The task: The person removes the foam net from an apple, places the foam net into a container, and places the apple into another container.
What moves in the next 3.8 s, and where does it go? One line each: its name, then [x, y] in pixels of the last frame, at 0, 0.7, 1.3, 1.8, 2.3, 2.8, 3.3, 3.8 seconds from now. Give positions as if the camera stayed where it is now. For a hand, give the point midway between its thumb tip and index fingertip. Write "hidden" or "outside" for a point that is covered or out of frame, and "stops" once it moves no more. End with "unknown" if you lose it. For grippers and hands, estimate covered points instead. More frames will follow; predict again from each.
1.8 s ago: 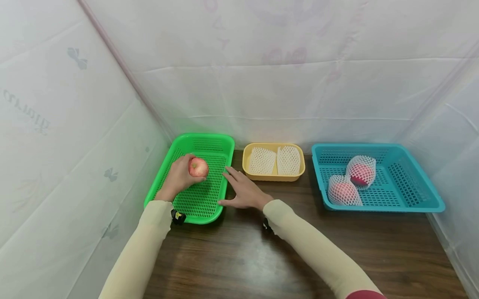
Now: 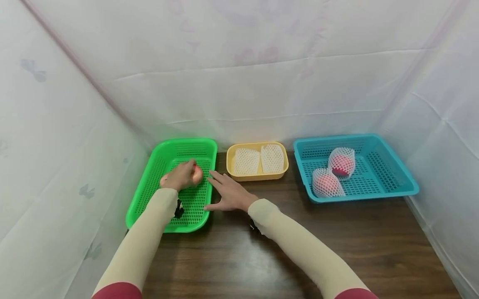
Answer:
left hand: [190, 172] [191, 173] [190, 172] [190, 168] [190, 166] [193, 164] [197, 163] [206, 164]
right hand: [199, 193] [199, 193] [199, 194] [201, 194] [208, 188] [224, 178] [234, 171] [250, 160]

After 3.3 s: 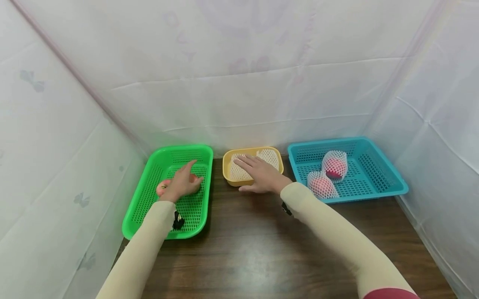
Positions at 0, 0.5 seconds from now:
right hand: [230, 175] [246, 165]

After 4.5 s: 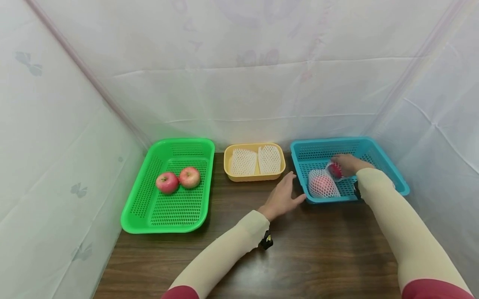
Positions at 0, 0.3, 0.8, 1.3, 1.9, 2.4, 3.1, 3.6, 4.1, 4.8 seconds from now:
red apple: [338, 169] [338, 169] [338, 168] [338, 168] [339, 168] [341, 168] [342, 164] [341, 162] [340, 161] [337, 159]

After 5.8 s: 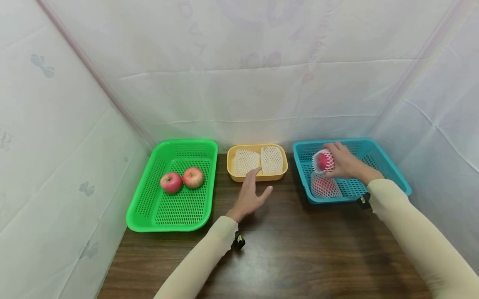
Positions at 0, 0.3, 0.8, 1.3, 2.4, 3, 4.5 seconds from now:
red apple: [325, 161] [321, 163] [315, 164] [304, 167] [285, 175] [277, 181] [257, 195]
white foam net: [325, 161] [321, 163] [316, 164] [305, 167] [286, 175] [277, 181] [257, 194]
left hand: [261, 177] [257, 177] [254, 178] [250, 180] [244, 182] [242, 184] [236, 189]
right hand: [318, 162] [313, 164] [307, 165] [297, 166] [276, 175] [268, 180] [249, 196]

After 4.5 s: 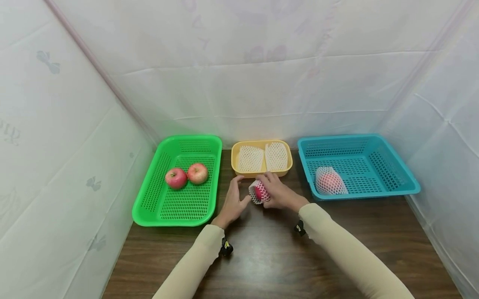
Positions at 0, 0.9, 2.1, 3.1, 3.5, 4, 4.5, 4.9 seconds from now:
right hand: [253, 192] [252, 195] [253, 194] [257, 189] [259, 188] [263, 188] stops

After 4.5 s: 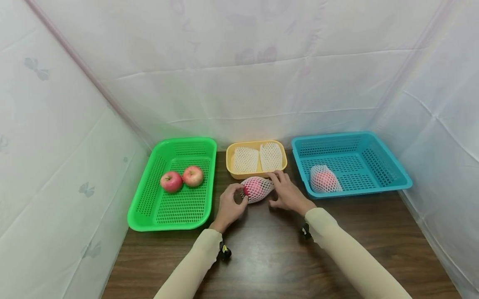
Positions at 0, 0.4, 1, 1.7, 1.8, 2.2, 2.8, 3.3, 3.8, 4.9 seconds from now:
red apple: [254, 189] [254, 188] [255, 188] [255, 190] [255, 189] [255, 189] [251, 191] [247, 193] [241, 195] [241, 195]
white foam net: [257, 189] [259, 188] [262, 187] [262, 188] [262, 188] [262, 188] [258, 191] [255, 190] [255, 191] [261, 175]
left hand: [240, 193] [244, 188] [249, 188] [251, 189] [251, 189] [251, 189] [247, 192] [243, 192] [237, 194] [235, 195]
right hand: [261, 188] [262, 189] [263, 189] [261, 190] [260, 190] [260, 189] [257, 189] [258, 189] [259, 189] [264, 167]

